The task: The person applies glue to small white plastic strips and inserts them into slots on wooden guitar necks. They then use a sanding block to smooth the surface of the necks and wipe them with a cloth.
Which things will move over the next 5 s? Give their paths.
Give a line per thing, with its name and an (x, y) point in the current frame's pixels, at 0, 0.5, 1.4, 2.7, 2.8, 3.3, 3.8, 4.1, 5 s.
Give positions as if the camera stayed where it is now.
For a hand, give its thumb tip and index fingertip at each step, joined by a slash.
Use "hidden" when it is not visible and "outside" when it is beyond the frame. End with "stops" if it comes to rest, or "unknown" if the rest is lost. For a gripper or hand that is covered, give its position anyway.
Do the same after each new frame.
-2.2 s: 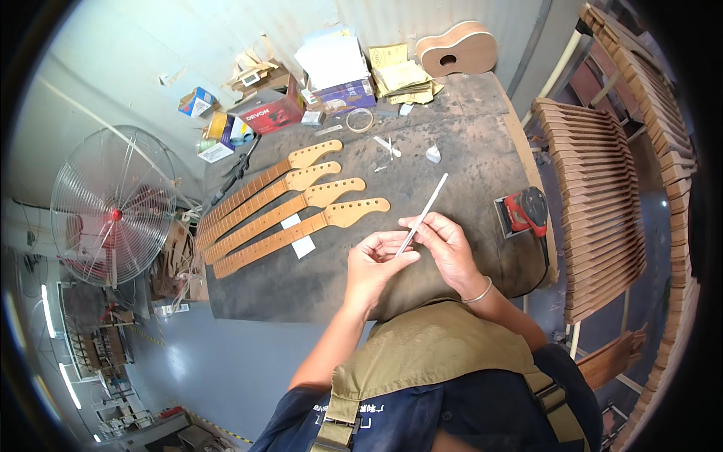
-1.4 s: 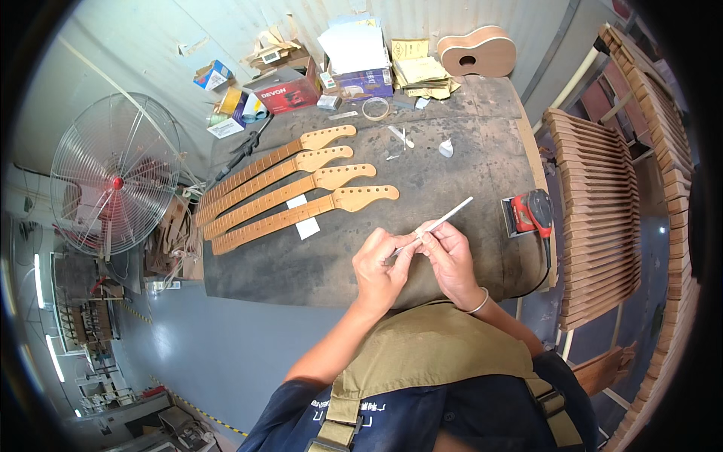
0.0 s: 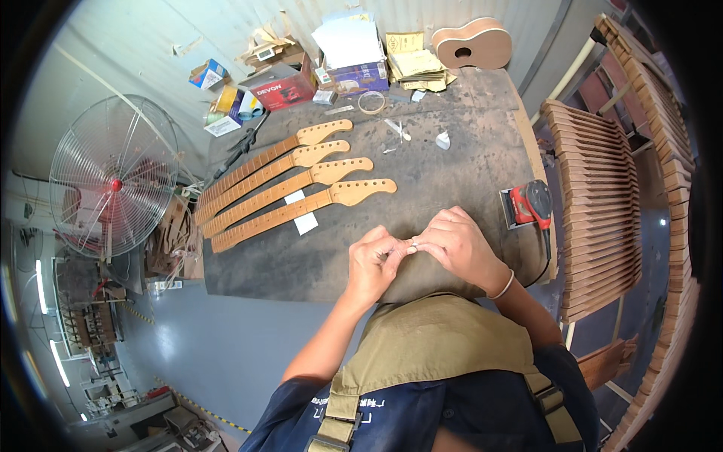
thin white rod: (415, 245) (415, 253) (413, 253) (419, 253) (422, 253) (420, 254) (431, 243) (430, 243) (428, 237)
left hand: (409, 250)/(410, 243) (412, 259)/(405, 236) (403, 263)/(399, 253) (400, 264)/(394, 259) (398, 266)/(392, 260) (408, 263)/(408, 249) (404, 256)/(406, 248) (404, 253)/(403, 248) (395, 251)/(393, 250)
right hand: (422, 246)/(420, 244) (418, 254)/(419, 251) (424, 256)/(425, 252) (424, 261)/(420, 258) (422, 262)/(419, 260) (424, 261)/(420, 254) (435, 254)/(435, 242) (432, 251)/(433, 233) (438, 238)/(437, 233)

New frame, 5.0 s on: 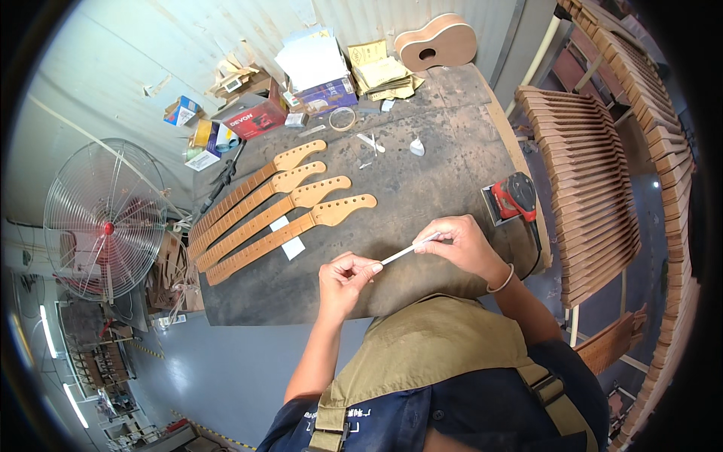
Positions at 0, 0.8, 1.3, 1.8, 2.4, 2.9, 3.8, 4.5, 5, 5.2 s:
thin white rod: (404, 252) (405, 247) (373, 240) (329, 129) (313, 120) (317, 131) (310, 124) (314, 123) (353, 224) (367, 233)
white sandpaper sheet with yellow printed back: (287, 238) (287, 238) (287, 238) (287, 238) (285, 240) (294, 265) (333, 246) (307, 269) (333, 232) (358, 231)
left hand: (379, 266)/(377, 265) (395, 265)/(396, 266) (359, 268)/(357, 266) (303, 252)/(286, 255) (302, 259)/(278, 264) (312, 280)/(306, 283) (350, 270)/(345, 271) (335, 290)/(333, 286) (361, 255)/(356, 250) (375, 260)/(343, 249)
right hand: (419, 248)/(418, 244) (423, 225)/(418, 231) (385, 227)/(383, 237) (340, 126)/(337, 131) (332, 129)/(327, 119) (333, 129)/(329, 123) (356, 176)/(349, 169) (329, 117)/(328, 115) (361, 236)/(361, 234) (388, 238)/(389, 235)

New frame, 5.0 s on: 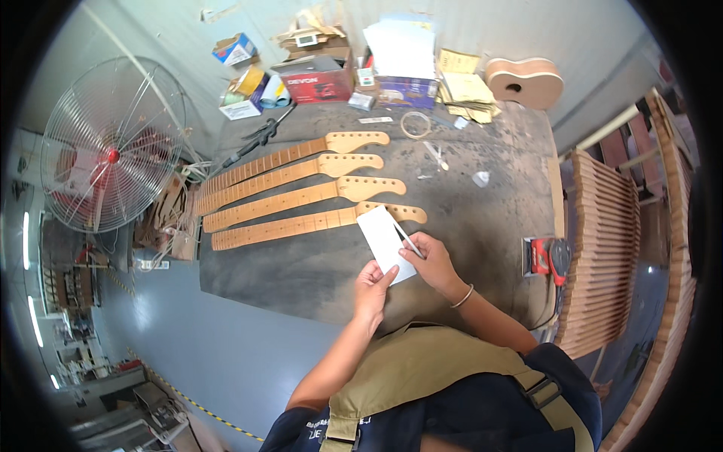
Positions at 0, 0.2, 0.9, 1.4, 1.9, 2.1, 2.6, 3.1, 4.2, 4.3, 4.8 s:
thin white rod: (410, 242) (426, 258) (452, 318) (447, 310) (441, 314) (439, 315) (443, 318) hidden hidden hidden hidden
white sandpaper sheet with yellow printed back: (387, 244) (417, 253) (458, 301) (448, 306) stops
left hand: (396, 269)/(391, 261) (409, 278)/(383, 259) (428, 321)/(434, 306) (409, 315)/(419, 307) (410, 311)/(418, 306) (410, 310)/(419, 306) (415, 311)/(419, 305) (424, 308)/(426, 305) (417, 303)/(417, 301) (418, 302)/(417, 300) (417, 295)/(414, 294)
right hand: (402, 249)/(402, 247) (431, 261)/(433, 259) (459, 315)/(459, 312) (453, 307)/(456, 305) (443, 312)/(444, 313) (439, 313)/(441, 310) (452, 316)/(448, 312) (451, 311)/(449, 311) stops

